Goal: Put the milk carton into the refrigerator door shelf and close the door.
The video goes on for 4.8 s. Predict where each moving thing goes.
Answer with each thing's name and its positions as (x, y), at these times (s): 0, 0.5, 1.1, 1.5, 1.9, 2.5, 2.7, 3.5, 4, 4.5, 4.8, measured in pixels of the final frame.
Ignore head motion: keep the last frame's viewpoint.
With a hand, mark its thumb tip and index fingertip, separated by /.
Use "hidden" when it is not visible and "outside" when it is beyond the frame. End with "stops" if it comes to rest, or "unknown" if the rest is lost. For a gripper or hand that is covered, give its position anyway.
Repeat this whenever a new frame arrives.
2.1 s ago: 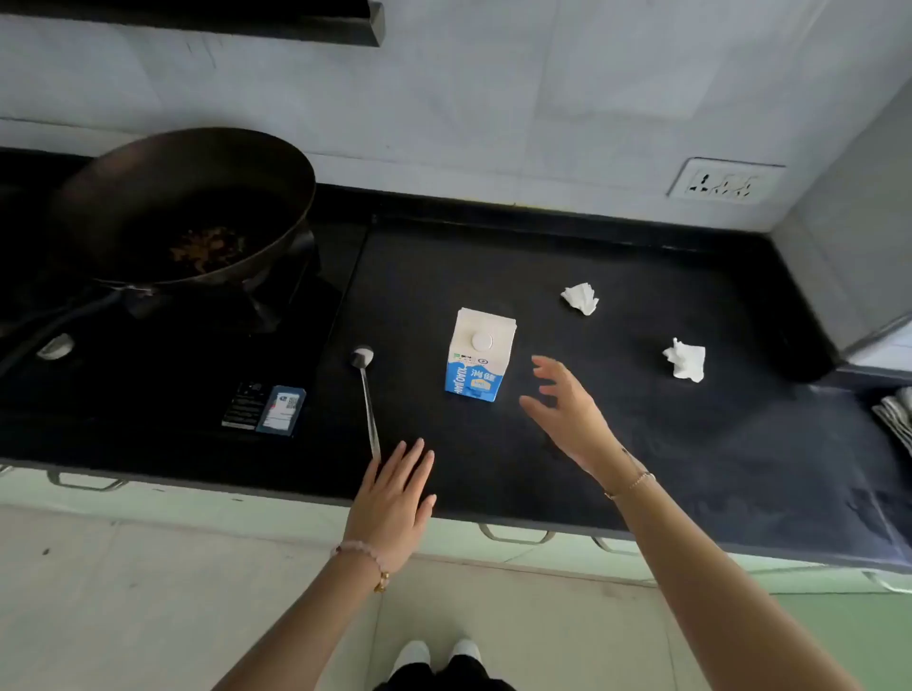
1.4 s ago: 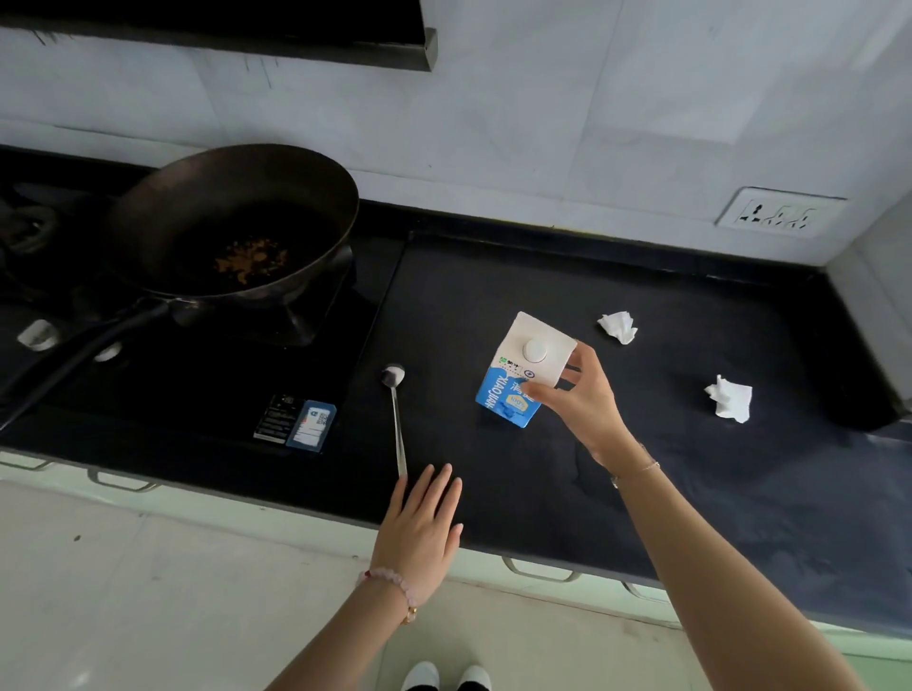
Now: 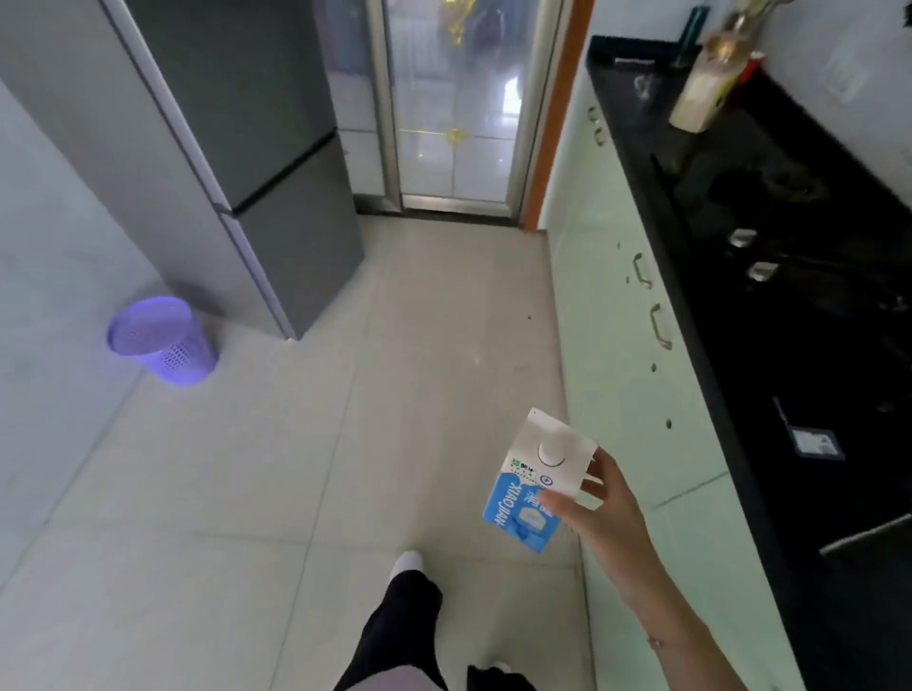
blue and white milk carton: (539, 480) (334, 341) (281, 224) (255, 167) (235, 121) (240, 112) (247, 102) (351, 87) (392, 74) (406, 29) outside
grey upper refrigerator door: (239, 85) (239, 85) (239, 85) (239, 85) outside outside outside outside outside outside outside
right hand: (537, 499)/(565, 447) (331, 349)/(350, 308) unknown

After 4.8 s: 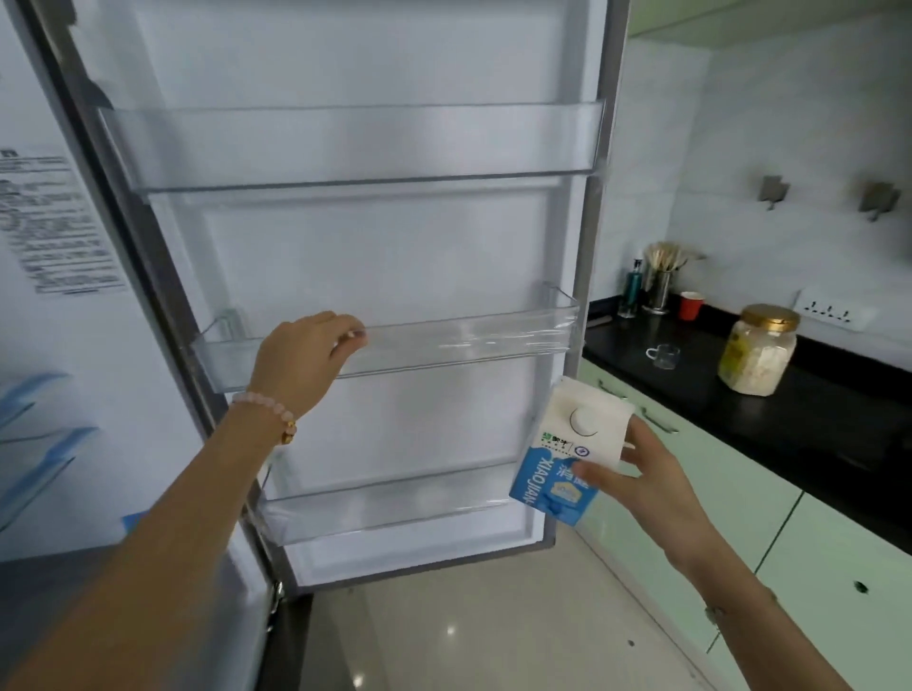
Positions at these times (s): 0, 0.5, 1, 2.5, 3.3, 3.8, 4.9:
blue and white milk carton: (570, 452) (494, 236) outside (397, 80) (397, 80) (397, 80) hidden
grey upper refrigerator door: (378, 285) (380, 271) (381, 269) (373, 276) (398, 285) (416, 333) outside
left hand: (358, 330)/(358, 332) (374, 320)/(373, 329) (373, 308)/(378, 324) (376, 327)/(378, 330) (373, 333)/(362, 340) (592, 512)/(533, 427) unknown
right hand: (576, 466)/(594, 412) (497, 249)/(522, 208) outside (571, 163)/(589, 155) (591, 210)/(561, 223) (683, 340)/(675, 307) unknown

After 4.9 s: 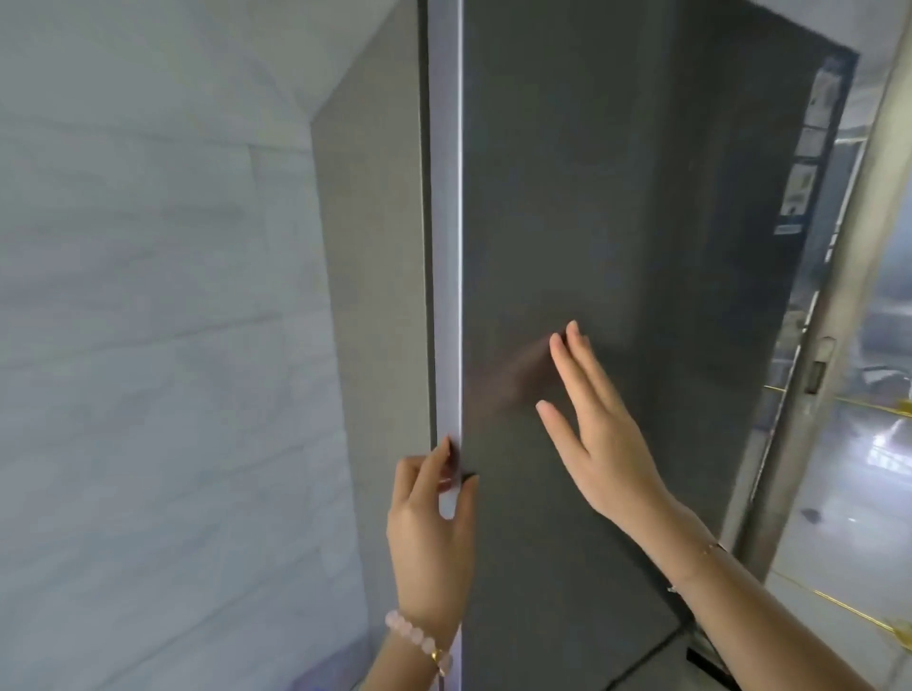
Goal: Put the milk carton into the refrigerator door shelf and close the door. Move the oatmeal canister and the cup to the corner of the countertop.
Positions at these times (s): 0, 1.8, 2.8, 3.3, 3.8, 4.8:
grey upper refrigerator door: (598, 342) (574, 632) hidden hidden hidden hidden

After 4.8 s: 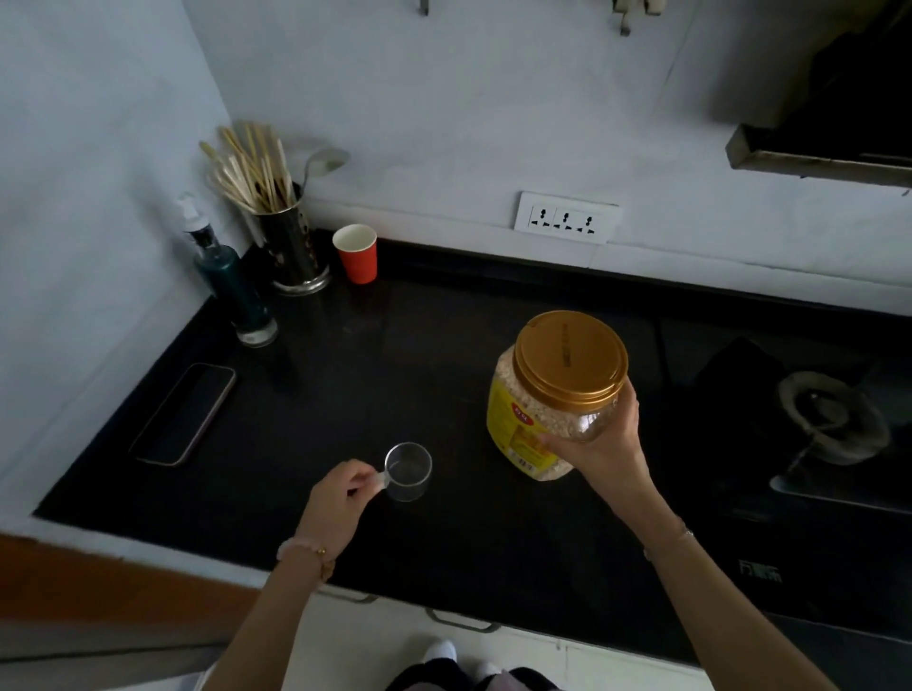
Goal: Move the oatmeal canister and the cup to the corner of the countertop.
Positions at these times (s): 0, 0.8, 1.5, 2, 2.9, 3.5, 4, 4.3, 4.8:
oatmeal canister with gold lid: (553, 396) (840, 636) hidden hidden hidden outside outside outside outside
small clear glass cup: (406, 472) (581, 502) outside outside outside outside outside outside outside
left hand: (378, 479)/(384, 484) (554, 498)/(564, 505) outside outside outside outside outside outside outside
right hand: (533, 440)/(602, 361) (858, 676)/outside unknown

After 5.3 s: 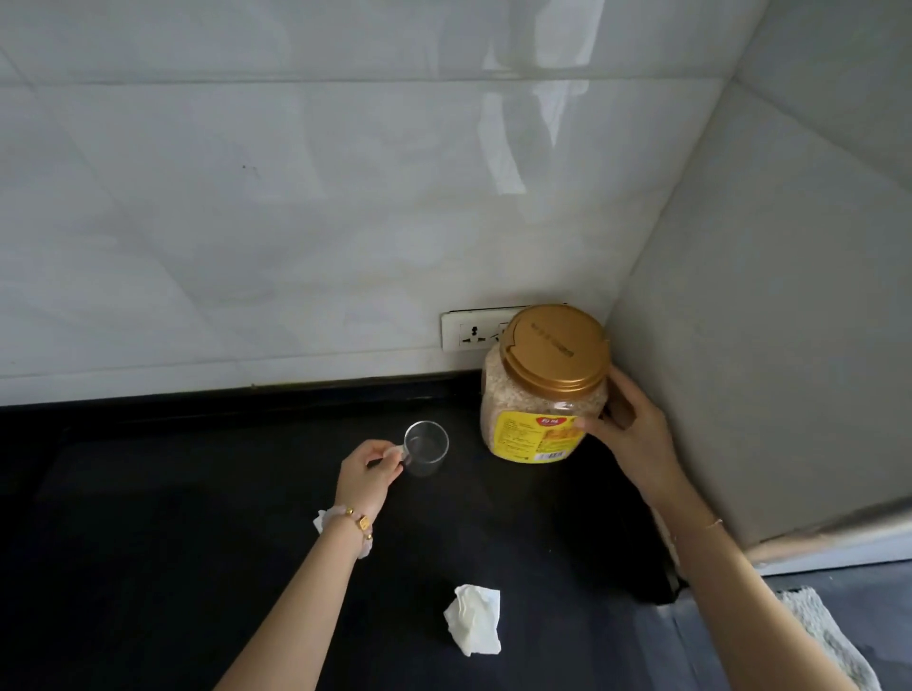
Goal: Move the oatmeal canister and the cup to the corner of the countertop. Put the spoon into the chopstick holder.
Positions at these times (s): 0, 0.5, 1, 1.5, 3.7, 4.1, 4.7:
oatmeal canister with gold lid: (543, 386) (542, 381) (540, 379) (541, 383) hidden hidden (168, 643)
small clear glass cup: (425, 447) (425, 431) (431, 420) stops
left hand: (400, 457)/(405, 456) (401, 437)/(407, 434) (407, 426)/(412, 422) (384, 440)/(381, 423) unknown
right hand: (569, 420)/(589, 362) (518, 429)/(599, 366) (522, 425)/(601, 367) (541, 439)/(602, 389) outside outside outside

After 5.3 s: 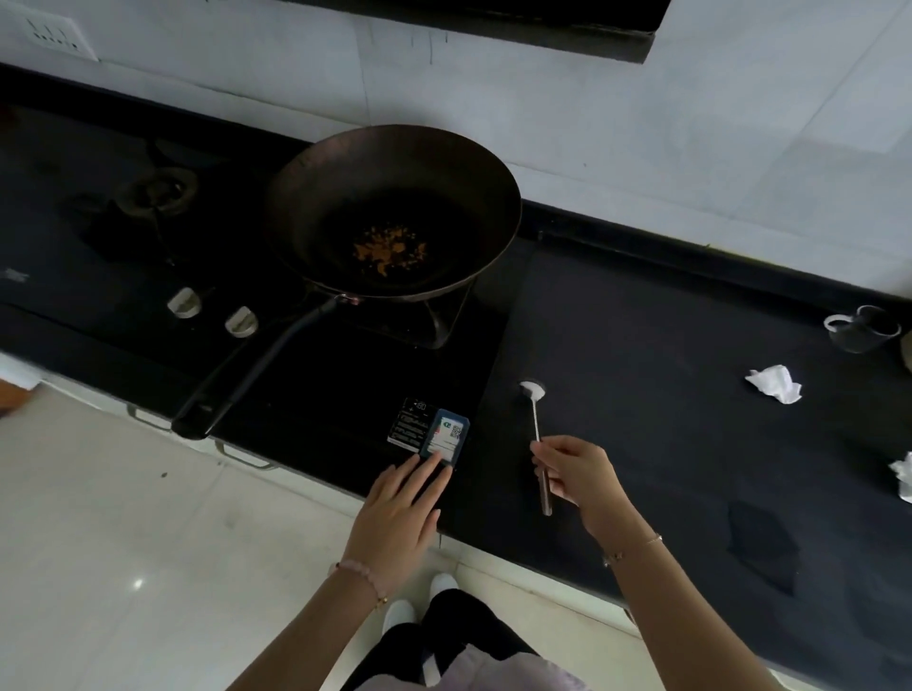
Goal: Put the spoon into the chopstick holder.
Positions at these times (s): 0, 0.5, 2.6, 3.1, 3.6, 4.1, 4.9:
long metal spoon: (539, 445) (359, 489) hidden outside outside outside outside
left hand: (436, 511)/(444, 484) (251, 612)/(265, 603) unknown
right hand: (533, 448)/(529, 450) (357, 498)/(355, 506) unknown

